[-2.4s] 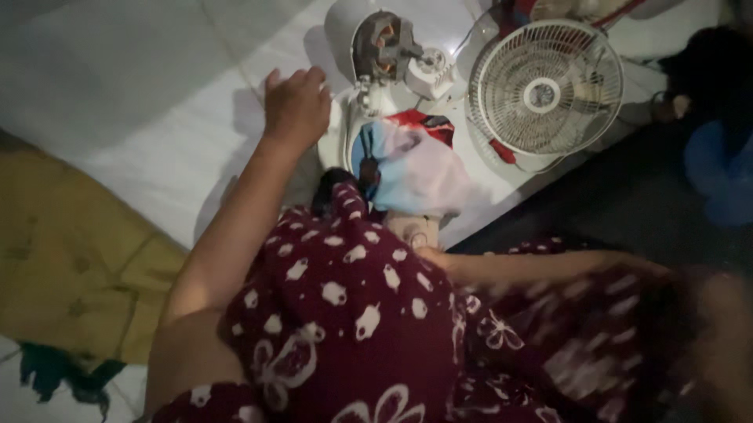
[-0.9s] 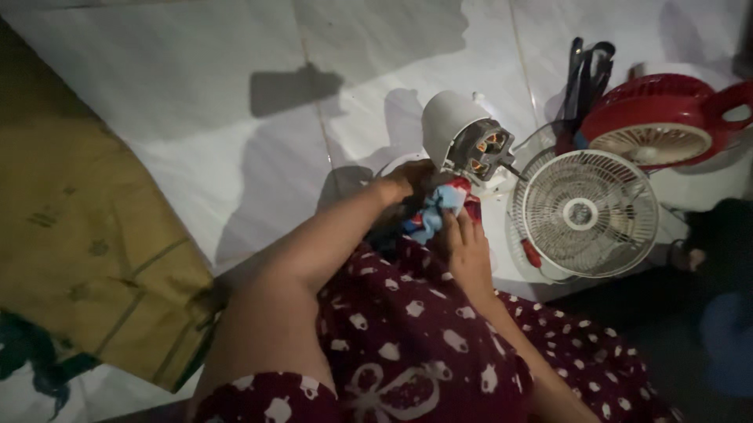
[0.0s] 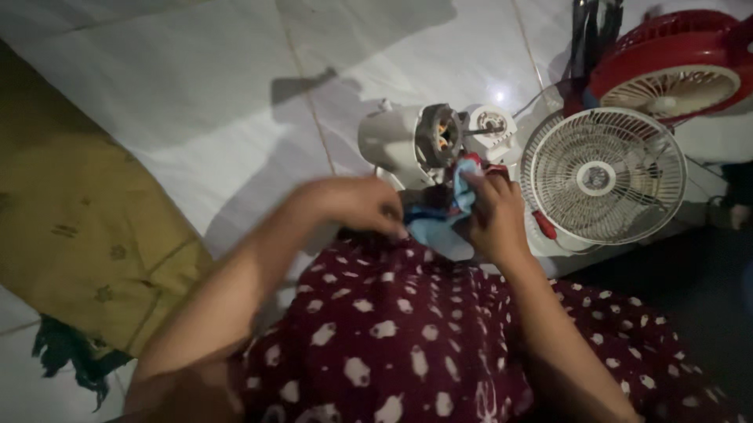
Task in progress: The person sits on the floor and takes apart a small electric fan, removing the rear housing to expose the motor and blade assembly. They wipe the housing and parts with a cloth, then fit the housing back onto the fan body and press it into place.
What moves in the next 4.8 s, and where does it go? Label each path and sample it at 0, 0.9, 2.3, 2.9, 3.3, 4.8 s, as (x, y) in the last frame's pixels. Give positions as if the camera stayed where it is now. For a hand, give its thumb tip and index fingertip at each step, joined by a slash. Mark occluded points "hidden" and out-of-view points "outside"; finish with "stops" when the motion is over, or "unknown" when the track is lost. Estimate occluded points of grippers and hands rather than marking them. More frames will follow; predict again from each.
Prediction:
white fan body with exposed motor: (415, 143) (426, 124) (437, 117) (432, 105) (425, 122) (407, 121)
blue, red and pink cloth: (447, 211) (421, 203) (415, 193) (396, 179) (430, 192) (419, 213)
left hand: (394, 234)/(388, 223) (402, 153)/(418, 82) (403, 145)/(426, 75) (399, 143)/(423, 72) (397, 146)/(411, 77) (391, 145)/(401, 77)
right hand: (477, 215)/(466, 176) (427, 190)/(432, 154) (438, 206)/(437, 167) (427, 172)/(427, 130) (469, 176)/(474, 159) (436, 211)/(433, 190)

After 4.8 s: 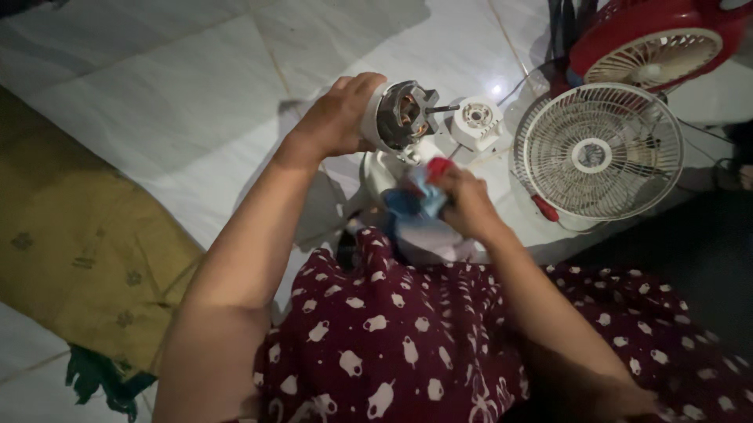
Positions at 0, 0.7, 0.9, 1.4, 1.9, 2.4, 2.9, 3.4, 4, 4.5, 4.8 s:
blue, red and pink cloth: (421, 211) (436, 187) (440, 184) (433, 190) (427, 195) (408, 180) (403, 183) (426, 198) (406, 191) (435, 205) (435, 206)
right hand: (437, 207)/(431, 187) (450, 150)/(438, 124) (456, 140)/(452, 119) (448, 158)/(443, 154) (441, 153)/(434, 142) (408, 184)/(414, 150) (419, 169)/(413, 145) (461, 179)/(470, 166) (427, 174)/(417, 142) (457, 210)/(467, 199) (456, 211)/(463, 165)

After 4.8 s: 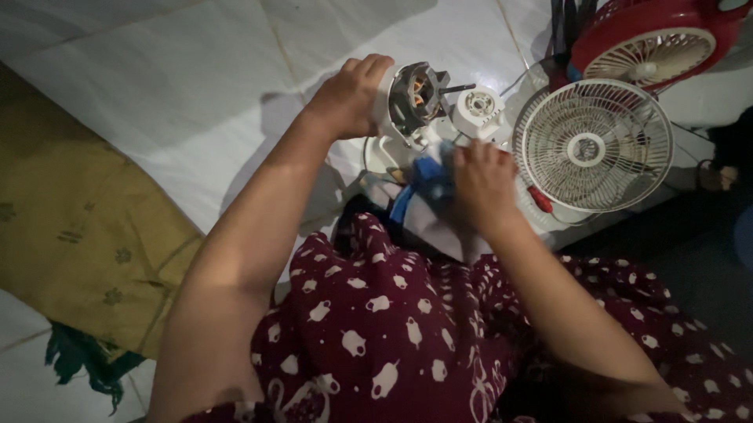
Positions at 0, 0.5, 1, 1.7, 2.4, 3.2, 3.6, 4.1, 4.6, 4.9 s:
white fan body with exposed motor: (408, 108) (405, 107) (403, 108) (403, 109) (401, 102) (409, 100) (397, 115) (394, 116) (370, 119) (348, 118)
blue, red and pink cloth: (431, 195) (419, 213) (414, 213) (418, 206) (434, 197) (433, 196) (416, 206) (421, 202) (400, 206) (393, 203)
left hand: (386, 127)/(391, 62) (383, 131)/(388, 64) (383, 135)/(388, 63) (382, 136)/(390, 63) (371, 120)/(402, 52) (377, 117)/(402, 50) (358, 127)/(397, 63) (356, 129)/(391, 63) (328, 126)/(330, 63) (323, 136)/(299, 75)
right hand: (451, 201)/(460, 156) (418, 181)/(416, 132) (419, 188)/(421, 136) (423, 188)/(429, 149) (436, 141)/(420, 125) (443, 133)/(436, 127) (415, 170)/(411, 150) (434, 186)/(431, 171) (408, 172)/(415, 157) (398, 167)/(403, 153)

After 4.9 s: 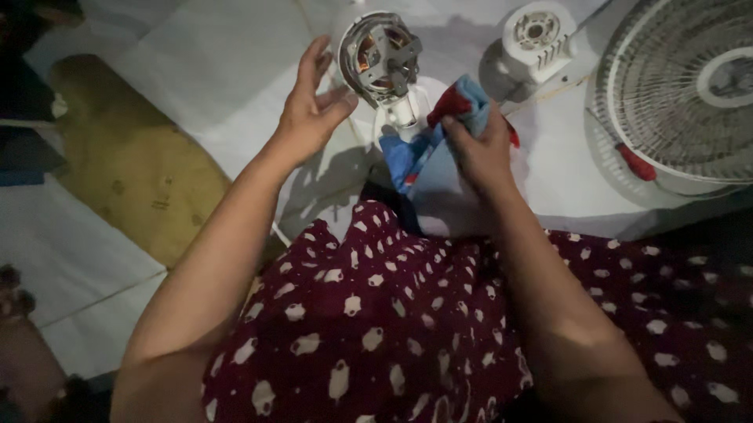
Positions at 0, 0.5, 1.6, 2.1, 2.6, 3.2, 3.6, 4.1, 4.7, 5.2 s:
white fan body with exposed motor: (381, 71) (349, 74) (335, 74) (378, 69) (441, 52) (464, 39) (463, 36) (463, 44) (436, 54) (446, 99)
blue, red and pink cloth: (441, 165) (419, 169) (422, 169) (427, 161) (481, 140) (490, 134) (486, 145) (492, 142) (470, 147) (476, 181)
left hand: (354, 96)/(322, 31) (333, 113)/(317, 75) (323, 117)/(307, 59) (362, 111)/(326, 47) (366, 22)/(402, 27) (397, 2)/outside outside/(444, 10) (412, 61)/(449, 75) (475, 115)/(456, 105) (460, 160)/(455, 135)
right hand: (447, 122)/(455, 103) (411, 137)/(421, 106) (394, 139)/(406, 113) (419, 153)/(430, 117) (507, 91)/(522, 78) (515, 123)/(519, 111) (499, 154)/(478, 138) (524, 106)/(511, 101) (480, 100)/(460, 84) (485, 140)/(476, 110)

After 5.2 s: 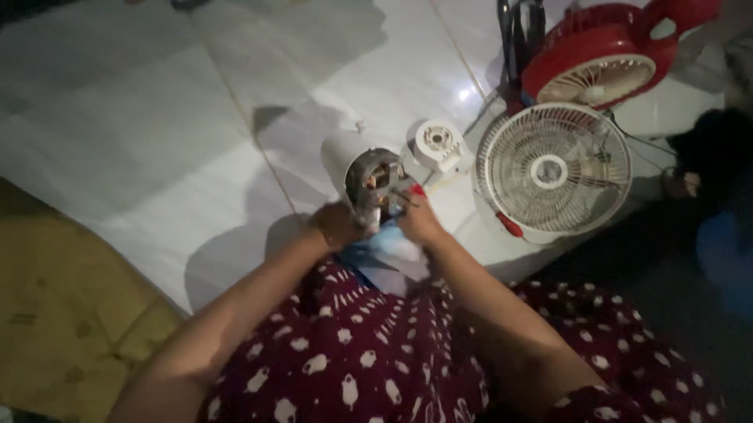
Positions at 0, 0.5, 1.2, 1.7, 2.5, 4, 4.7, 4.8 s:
blue, red and pink cloth: (391, 249) (401, 226) (506, 232) (477, 253) (442, 250) (431, 284) (442, 283) (441, 288)
white plastic motor housing cover: (438, 145) (429, 143) (620, 201) (507, 250) (491, 260) (495, 261) (514, 288) (510, 286)
left hand: (377, 232)/(367, 211) (299, 199)/(294, 173) (528, 213)/(615, 105) (453, 227)/(465, 158) (442, 222)/(438, 176) (426, 230)/(412, 176) (428, 246)/(428, 198) (429, 244)/(426, 196)
right hand: (394, 215)/(384, 190) (414, 172)/(449, 126) (529, 200)/(638, 138) (498, 222)/(513, 201) (454, 232)/(458, 206) (440, 257)/(429, 230) (452, 244)/(453, 224) (453, 238)/(454, 223)

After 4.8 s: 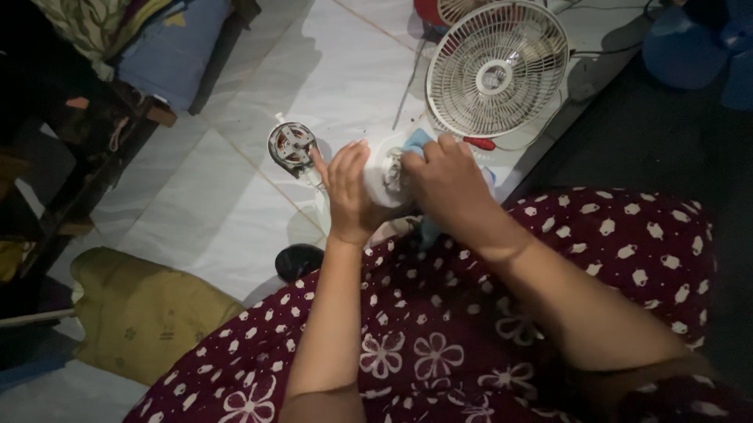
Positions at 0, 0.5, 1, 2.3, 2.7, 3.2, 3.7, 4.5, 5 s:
blue, red and pink cloth: (426, 221) (424, 200) (429, 195) (411, 200) (424, 188) (433, 177) (460, 162) (446, 154) (462, 163)
white plastic motor housing cover: (388, 170) (381, 159) (371, 150) (378, 138) (384, 147) (409, 154) (370, 132) (403, 144) (408, 148)
left hand: (412, 191)/(364, 148) (409, 179)/(349, 140) (414, 170)/(332, 133) (412, 157)/(342, 125) (418, 169)/(352, 119) (438, 175)/(384, 122) (343, 136)/(337, 113) (369, 148)/(414, 144) (375, 143)/(422, 144)
right hand: (415, 174)/(409, 161) (418, 178)/(405, 163) (439, 151)/(430, 149) (422, 184)/(400, 169) (427, 167)/(416, 158) (436, 153)/(436, 128) (509, 93)/(510, 77) (410, 177)/(395, 154) (414, 182)/(404, 167)

